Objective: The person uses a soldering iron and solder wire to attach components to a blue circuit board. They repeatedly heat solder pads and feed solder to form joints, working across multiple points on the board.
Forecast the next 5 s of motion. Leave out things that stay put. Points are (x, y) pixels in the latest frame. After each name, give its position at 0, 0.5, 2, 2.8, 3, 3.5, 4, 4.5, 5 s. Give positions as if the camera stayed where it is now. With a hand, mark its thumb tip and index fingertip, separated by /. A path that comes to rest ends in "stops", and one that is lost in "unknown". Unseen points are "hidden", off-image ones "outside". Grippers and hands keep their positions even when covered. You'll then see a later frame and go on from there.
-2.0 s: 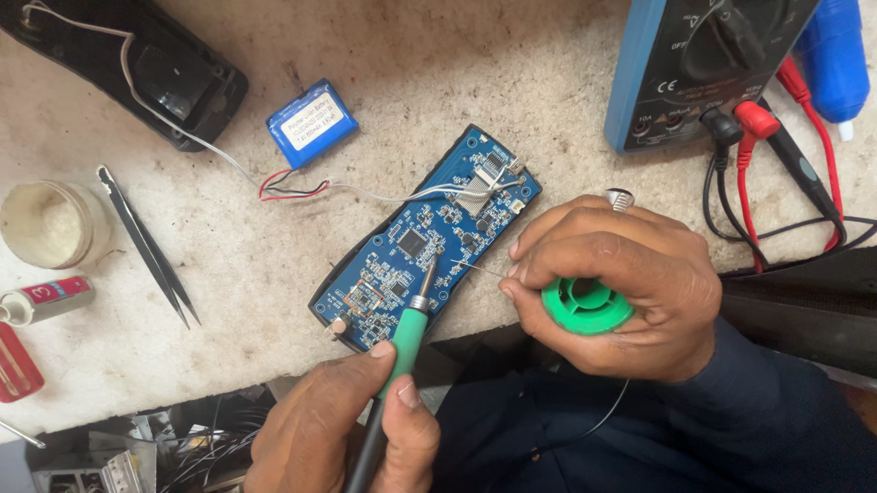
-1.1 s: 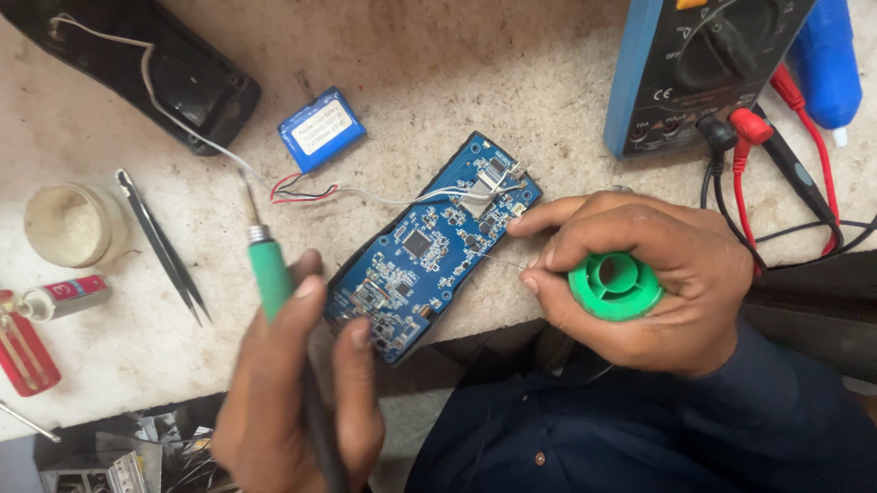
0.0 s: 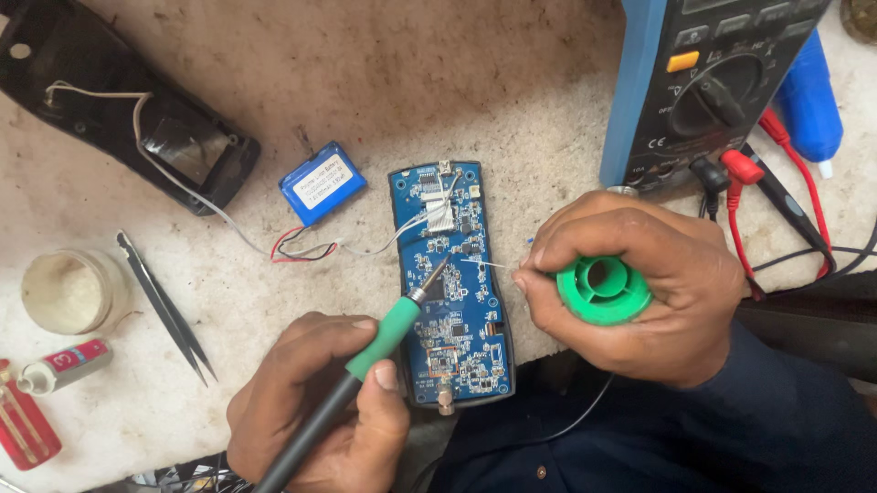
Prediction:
soldering iron with green grip: (359, 370) (365, 371) (369, 366) (374, 362) (364, 367) (378, 362) stops
green solder wire spool: (603, 288) (590, 297) stops
left hand: (383, 361)/(361, 327) (391, 358)/(365, 326) (394, 352)/(367, 322) (395, 346)/(372, 321) (390, 353)/(364, 324) (399, 348)/(373, 321) stops
right hand: (522, 282)/(546, 257) (505, 277)/(532, 260) (501, 277)/(528, 260) (505, 278)/(532, 261) (510, 278)/(536, 265) (505, 276)/(531, 259) (502, 277)/(528, 261) stops

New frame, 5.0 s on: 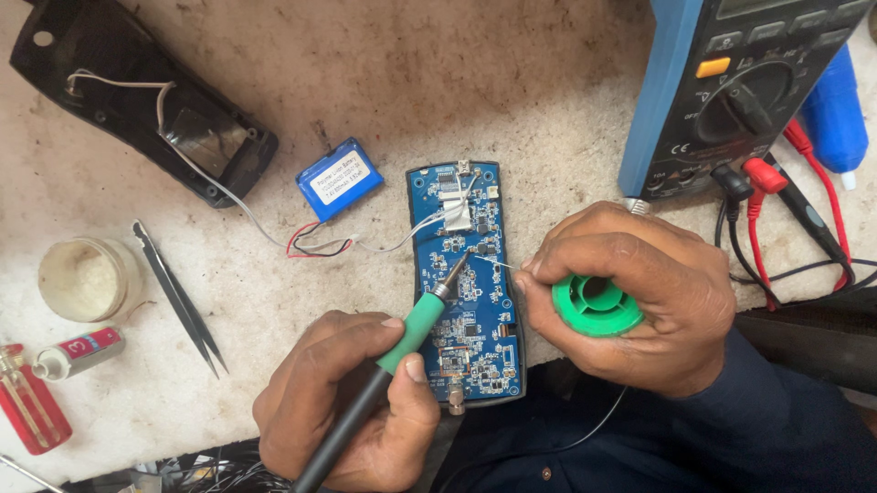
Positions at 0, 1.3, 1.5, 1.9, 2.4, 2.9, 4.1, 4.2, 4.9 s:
soldering iron with green grip: (388, 363) (368, 363) (372, 340) (417, 363) (296, 354) (279, 369) (325, 400) (328, 399) (329, 386)
green solder wire spool: (598, 300) (612, 288) (609, 283) (627, 279) (612, 306) (599, 314) (570, 344) stops
blue circuit board in black housing: (467, 283) (467, 283) (462, 283) (454, 276) (417, 287) (404, 263) stops
left hand: (415, 347)/(386, 319) (387, 359)/(365, 316) (401, 379)/(390, 322) (514, 376)/(442, 338) (359, 372)/(310, 318) (348, 335)/(268, 324) (326, 410)/(334, 369) (335, 398)/(333, 363) (344, 374)/(343, 347)
right hand: (513, 279)/(541, 267) (531, 269)/(562, 252) (524, 264)/(555, 247) (544, 261)/(579, 248) (520, 285)/(553, 275) (512, 299)/(529, 285) (497, 325)/(512, 323) (496, 325)/(511, 319) (490, 324)/(504, 313)

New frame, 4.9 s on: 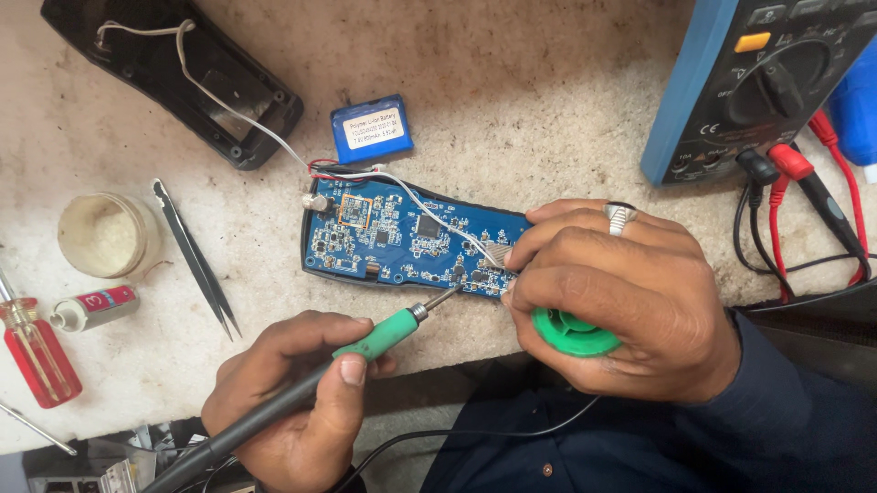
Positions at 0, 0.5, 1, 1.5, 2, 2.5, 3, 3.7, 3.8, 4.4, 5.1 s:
soldering iron with green grip: (336, 362) (336, 361) (336, 358) (333, 360) (332, 360) (323, 368) (333, 362) (312, 371) (325, 340) (329, 265) (332, 312)
green solder wire spool: (577, 327) (573, 327) (569, 327) (590, 317) (586, 319) (585, 321) (585, 321) (587, 320) (595, 315) (614, 296) (619, 287)
left hand: (352, 351)/(351, 324) (353, 346)/(351, 322) (353, 345)/(351, 321) (349, 349)/(348, 326) (345, 348)/(345, 326) (329, 358)/(334, 337) (342, 352)/(342, 329) (310, 374)/(311, 335) (341, 382)/(330, 320) (377, 307)/(367, 221) (428, 333)/(360, 279)
right hand: (502, 304)/(519, 292) (501, 306)/(517, 292) (496, 306)/(515, 293) (510, 296)/(535, 292) (507, 296)/(533, 292) (506, 301)/(532, 294) (505, 300)/(530, 295) (507, 298)/(533, 290) (514, 295)/(540, 286) (526, 277)/(561, 263) (534, 264)/(565, 252)

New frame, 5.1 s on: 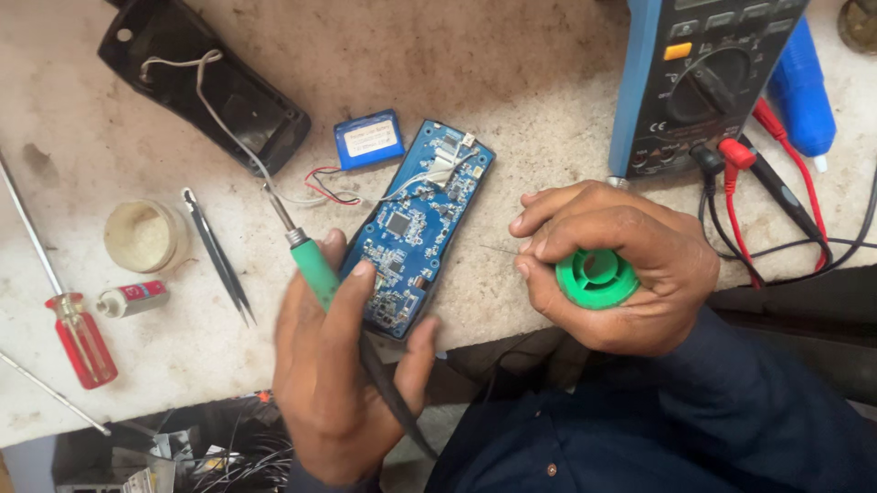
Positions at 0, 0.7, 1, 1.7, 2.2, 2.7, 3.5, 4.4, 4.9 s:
soldering iron with green grip: (337, 304) (357, 345) (349, 297) (360, 282) (362, 281) (365, 281) (368, 282) (340, 300) (303, 265)
green solder wire spool: (596, 275) (617, 250) (613, 259) (591, 271) (583, 274) (576, 275) (586, 299) (600, 278) (560, 269)
blue circuit board in black housing: (415, 230) (472, 261) stops
left hand: (426, 327)/(361, 271) (385, 375)/(344, 301) (357, 304)/(355, 269) (367, 275)/(368, 261) (365, 270)/(369, 260) (367, 269)/(369, 261) (373, 270)/(372, 262) (332, 309)/(328, 275) (300, 272)/(319, 245)
right hand: (520, 259)/(544, 244) (540, 240)/(564, 219) (539, 245)/(562, 223) (522, 256)/(543, 240) (515, 252)/(536, 236) (509, 252)/(534, 238) (518, 284)/(535, 270) (524, 259)/(548, 243) (492, 258)/(510, 242)

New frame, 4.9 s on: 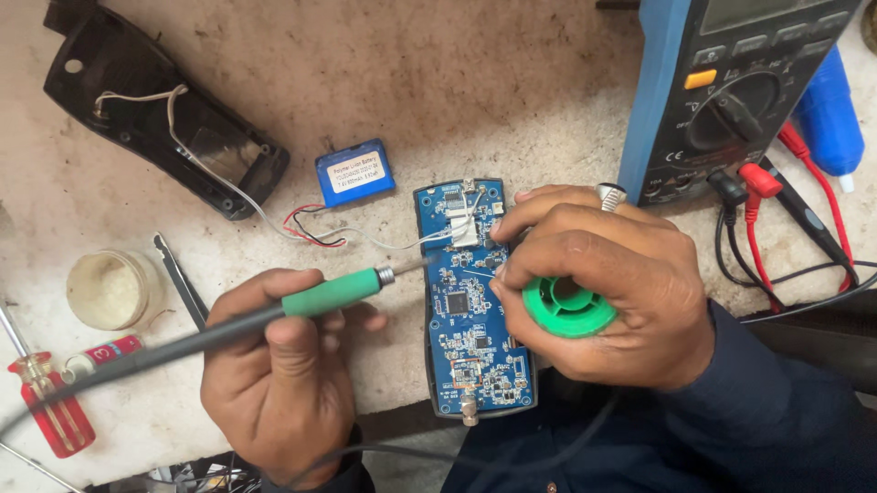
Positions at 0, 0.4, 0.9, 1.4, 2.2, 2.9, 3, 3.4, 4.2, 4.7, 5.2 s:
soldering iron with green grip: (290, 304) (302, 259) (303, 256) (300, 247) (301, 249) (302, 251) (300, 250) (297, 255) (305, 324) (310, 326) (315, 316)
green solder wire spool: (569, 303) (564, 289) (552, 293) (546, 283) (534, 285) (550, 287) (551, 287) (544, 293) (546, 299) (549, 304) (538, 304)
left hand: (287, 315)/(307, 279) (294, 253)/(325, 231) (298, 249)/(331, 231) (303, 238)/(332, 224) (304, 241)/(334, 227) (303, 243)/(331, 227) (300, 245)/(327, 227) (296, 245)/(327, 229) (311, 332)/(300, 309) (317, 328)/(303, 313) (314, 305)/(300, 295)
right hand: (494, 290)/(514, 277) (490, 279)/(506, 264) (485, 282)/(500, 265) (484, 279)/(495, 266) (480, 282)/(487, 264) (485, 281)/(501, 264) (484, 283)/(499, 265) (482, 290)/(494, 270) (486, 289)/(494, 269) (490, 289)/(498, 270) (484, 297)/(490, 280)

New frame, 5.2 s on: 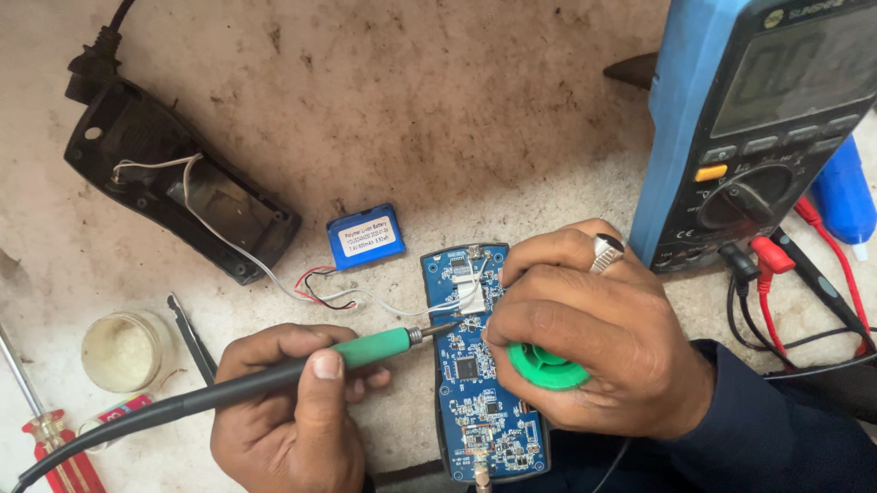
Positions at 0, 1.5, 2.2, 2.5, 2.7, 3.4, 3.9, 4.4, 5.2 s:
soldering iron with green grip: (323, 362) (360, 363) (380, 340) (302, 386) (325, 415) (352, 402) (356, 399) (358, 399) (352, 407)
green solder wire spool: (548, 362) (579, 369) (557, 367) (610, 350) (604, 355) (592, 353) stops
left hand: (323, 351)/(309, 340) (392, 389)/(381, 364) (401, 345)/(387, 332) (320, 431)/(304, 351) (319, 442)/(303, 379) (367, 404)/(351, 374) (372, 404)/(357, 372) (376, 403)/(361, 371) (372, 408)/(355, 380)
right hand: (494, 349)/(499, 339) (501, 356)/(522, 340) (494, 372)/(495, 345) (526, 337)/(543, 321) (527, 333)/(548, 317) (520, 337)/(534, 321) stops

